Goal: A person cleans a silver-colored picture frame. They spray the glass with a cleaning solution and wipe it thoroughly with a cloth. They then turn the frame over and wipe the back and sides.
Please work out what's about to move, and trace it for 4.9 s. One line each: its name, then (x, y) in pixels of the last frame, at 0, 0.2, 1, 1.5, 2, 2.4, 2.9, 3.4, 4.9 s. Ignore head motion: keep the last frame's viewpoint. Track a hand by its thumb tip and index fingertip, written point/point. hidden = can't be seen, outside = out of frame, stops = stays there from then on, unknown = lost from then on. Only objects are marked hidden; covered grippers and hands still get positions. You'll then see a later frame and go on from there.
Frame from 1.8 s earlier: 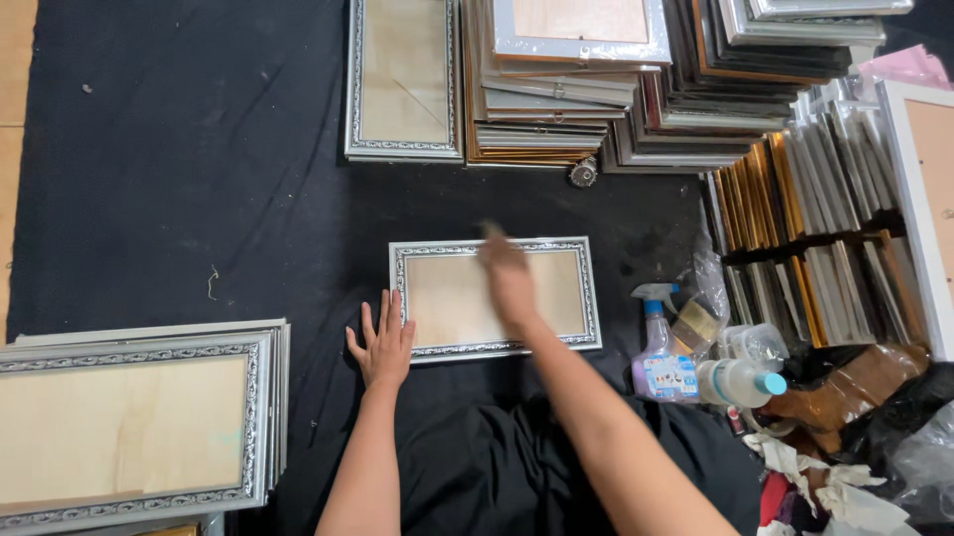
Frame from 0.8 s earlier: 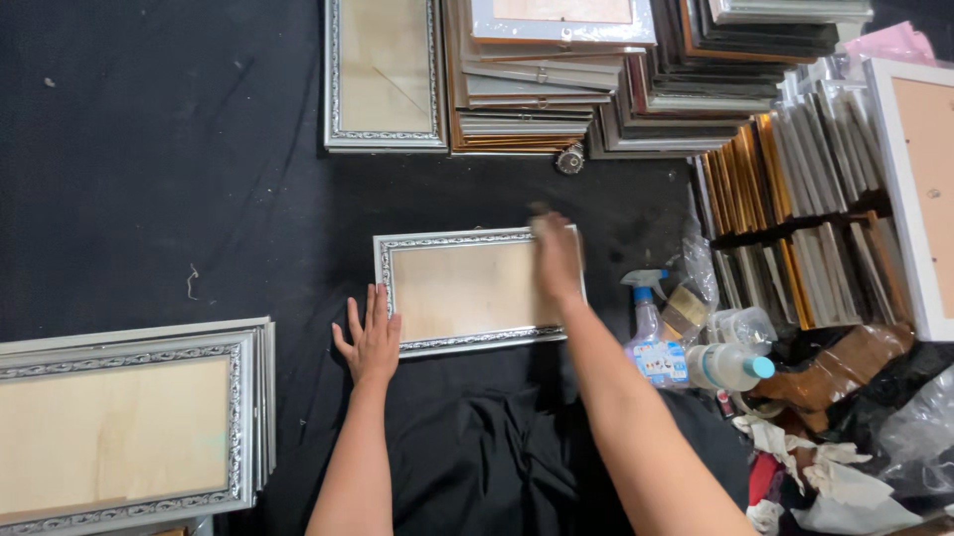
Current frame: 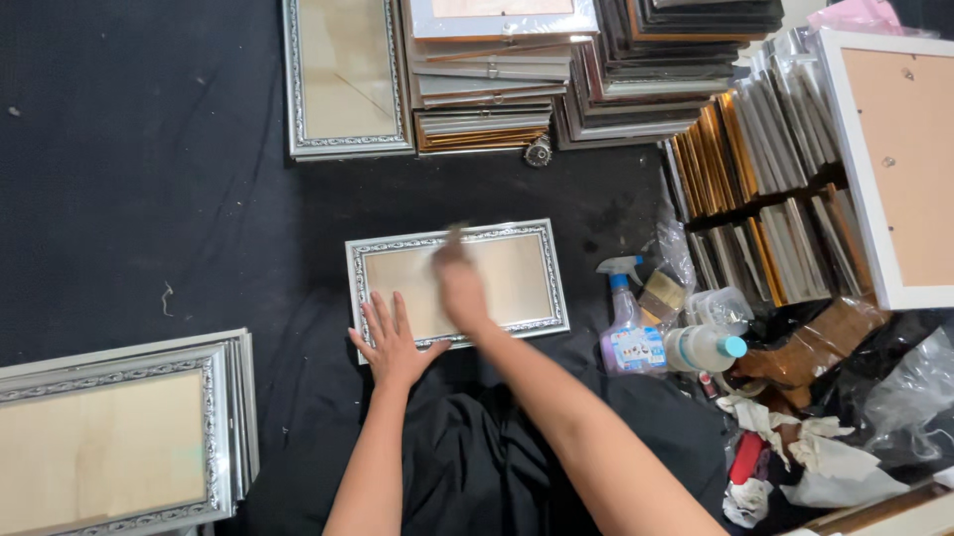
gray-brown wiping cloth: (452, 246) (437, 252) (542, 221) (539, 269) (377, 231) (541, 225) (390, 228) (514, 227) (349, 312)
left hand: (450, 343)/(398, 294) (448, 340)/(390, 294) (450, 339)/(384, 288) (445, 341)/(385, 286) (443, 345)/(390, 297) (443, 342)/(382, 288) (437, 347)/(384, 292) (432, 345)/(371, 290) (377, 367)/(306, 330)
right hand: (441, 268)/(434, 252) (438, 278)/(422, 268) (520, 239)/(530, 213) (530, 294)/(524, 272) (359, 261)/(352, 236) (530, 238)/(525, 224) (361, 251)/(362, 235) (491, 239)/(493, 229) (351, 363)/(337, 342)

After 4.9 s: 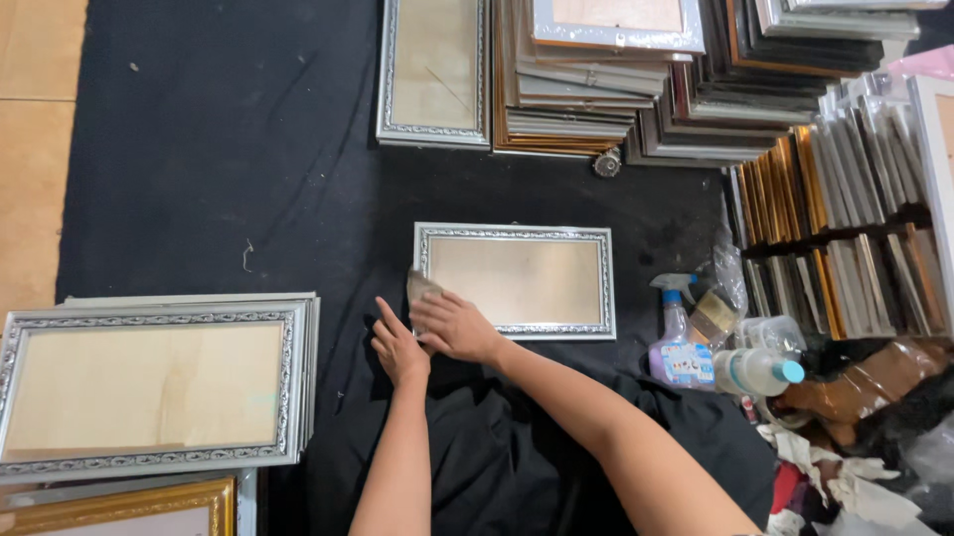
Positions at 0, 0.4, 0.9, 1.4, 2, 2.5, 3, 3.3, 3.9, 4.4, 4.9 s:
gray-brown wiping cloth: (422, 289) (428, 298) (540, 297) (451, 294) (601, 297) (609, 240) (613, 271) (563, 221) (584, 237) (462, 255) (533, 279)
left hand: (435, 347)/(377, 301) (409, 295)/(410, 263) (432, 284)/(428, 249) (436, 272)/(431, 250) (452, 274)/(430, 251) (461, 280)/(434, 253) (460, 281)/(435, 254) (456, 283)/(433, 256) (447, 283)/(416, 262) (434, 277)/(419, 262) (443, 274)/(418, 264)
right hand: (418, 338)/(407, 316) (434, 343)/(417, 333) (562, 338)/(535, 329) (452, 342)/(431, 324) (607, 343)/(589, 323) (591, 252)/(597, 228) (591, 289)/(596, 264) (545, 237)/(553, 217) (567, 251)/(568, 233) (440, 297)/(434, 270) (505, 303)/(507, 280)

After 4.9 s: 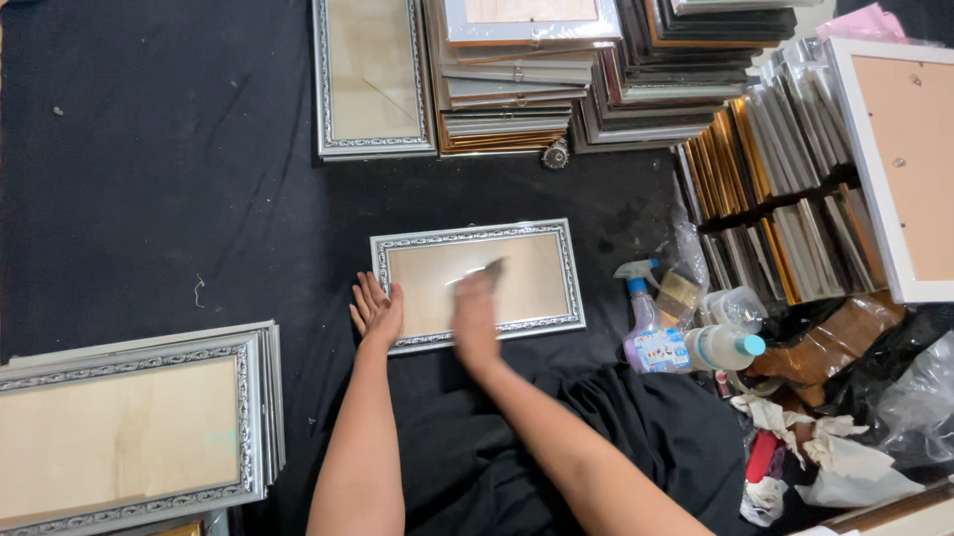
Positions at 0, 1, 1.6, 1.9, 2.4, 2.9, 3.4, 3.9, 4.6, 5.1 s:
gray-brown wiping cloth: (484, 275) (532, 215) (374, 237) (535, 223) (435, 236) (497, 241) (478, 273) (450, 305) (437, 309) (431, 310)
right hand: (460, 303)/(458, 280) (507, 222)/(509, 205) (362, 275)/(351, 258) (518, 239)/(514, 227) (415, 256)/(410, 234) (485, 270)/(475, 264) (449, 302)/(453, 278) (462, 351)/(442, 340) (458, 353)/(431, 344) (458, 353)/(431, 347)

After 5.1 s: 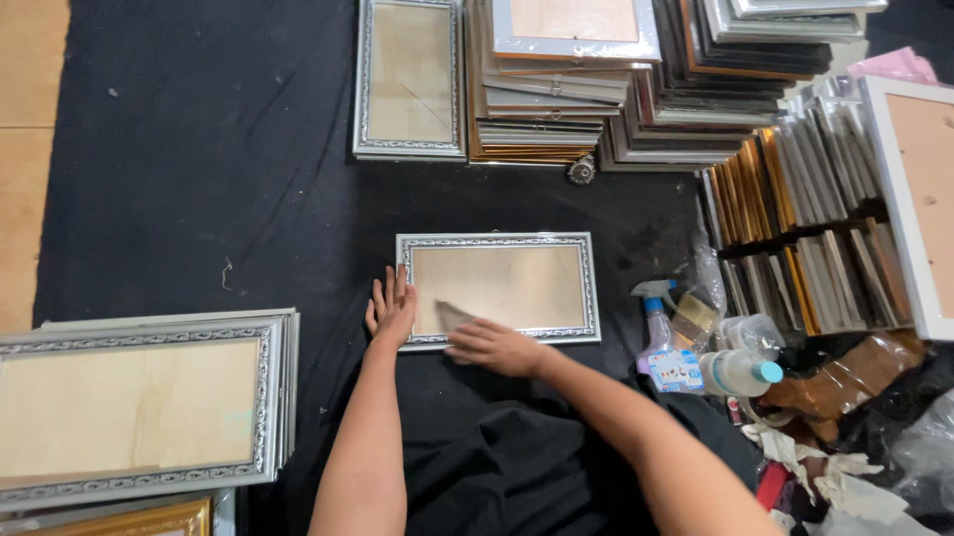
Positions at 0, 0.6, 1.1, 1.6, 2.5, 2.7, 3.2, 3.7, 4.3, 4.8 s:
gray-brown wiping cloth: (452, 316) (586, 258) (427, 248) (578, 244) (535, 263) (433, 290) (593, 298) (554, 225) (402, 248) (418, 283)
left hand: (409, 286)/(403, 267) (413, 292)/(401, 266) (411, 292)/(393, 268) (413, 294)/(396, 267) (411, 292)/(396, 267) (408, 293)/(402, 267) (412, 291)/(400, 266) (413, 291)/(402, 265) (404, 300)/(368, 278) (403, 263)/(402, 250)
right hand: (474, 361)/(448, 352) (567, 257)/(578, 238) (410, 286)/(404, 264) (558, 260)/(571, 238) (515, 283)/(514, 262) (429, 336)/(415, 319) (571, 309)/(584, 291) (529, 229)/(532, 216) (390, 286)/(382, 272) (387, 355)/(389, 310)

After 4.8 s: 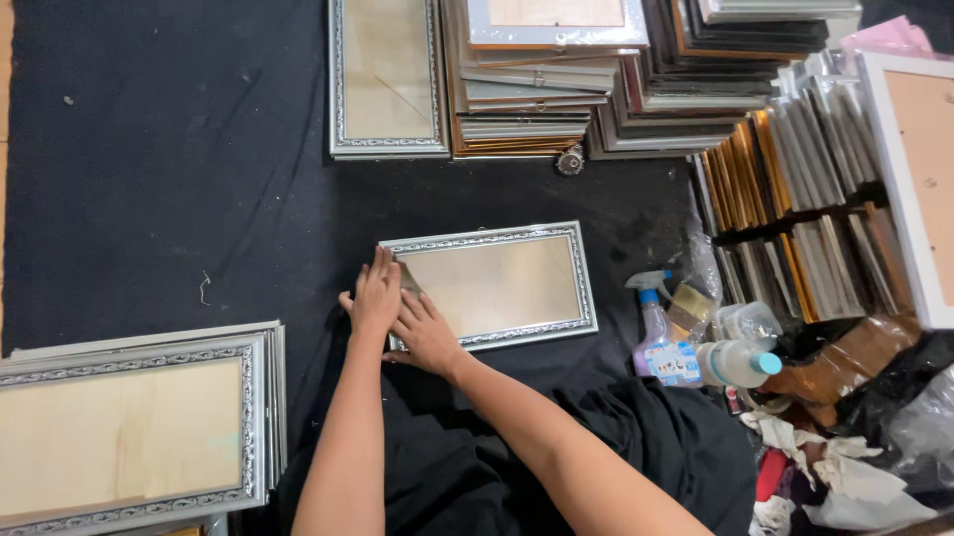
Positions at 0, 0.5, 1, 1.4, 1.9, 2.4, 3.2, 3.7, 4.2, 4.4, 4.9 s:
gray-brown wiping cloth: (408, 281) (492, 310) (460, 308) (566, 295) (511, 269) (581, 235) (568, 216) (569, 220) (567, 220) (505, 226) (497, 228)
left hand: (391, 263)/(389, 248) (407, 278)/(392, 247) (413, 300)/(395, 275) (421, 299)/(399, 271) stops
right hand: (382, 357)/(381, 312) (507, 365)/(485, 351) (479, 360)/(451, 346) (584, 334)/(557, 330) (485, 291)/(484, 273) (554, 247)/(560, 224) (549, 233)/(554, 210) (549, 239)/(557, 215) (539, 235)/(549, 212) (478, 250)/(483, 224) (474, 255)/(478, 229)

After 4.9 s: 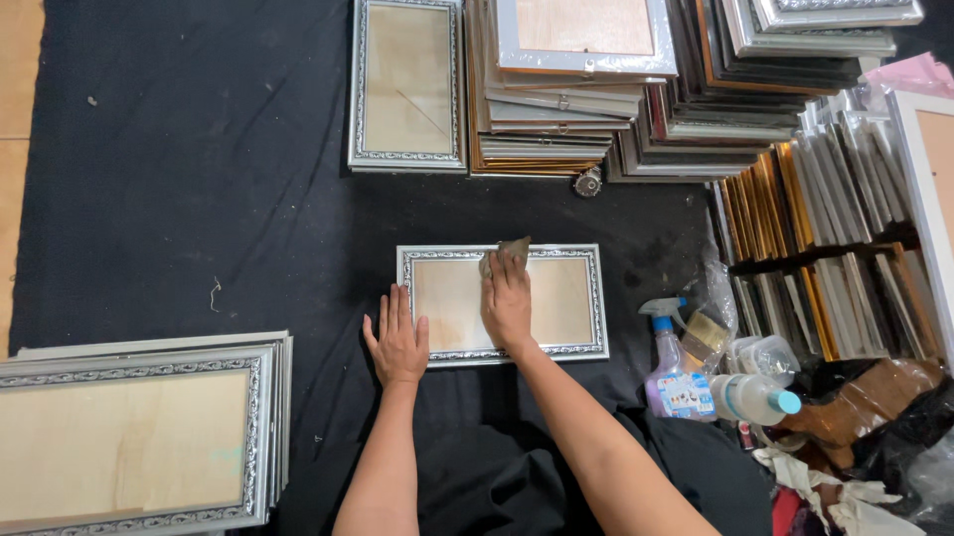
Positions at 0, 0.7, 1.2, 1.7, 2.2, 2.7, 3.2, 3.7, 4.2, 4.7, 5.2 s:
gray-brown wiping cloth: (510, 253) (506, 255) (435, 282) (429, 263) (578, 286) (420, 268) (589, 281) (505, 322) (603, 261) (417, 245) (431, 310)
ornate silver picture frame: (501, 304) (501, 304) (502, 305) (503, 305) (502, 307) (504, 305) (502, 305) (503, 308) (506, 310) (507, 305) (508, 324)
right hand: (485, 279)/(491, 253) (481, 282)/(487, 255) (418, 323)/(414, 298) (414, 301)/(402, 270) (561, 309)/(559, 292) (406, 311)/(395, 283) (562, 293)/(571, 272) (508, 365)/(493, 352) (580, 270)/(590, 246) (396, 280)/(390, 262) (418, 360)/(410, 334)

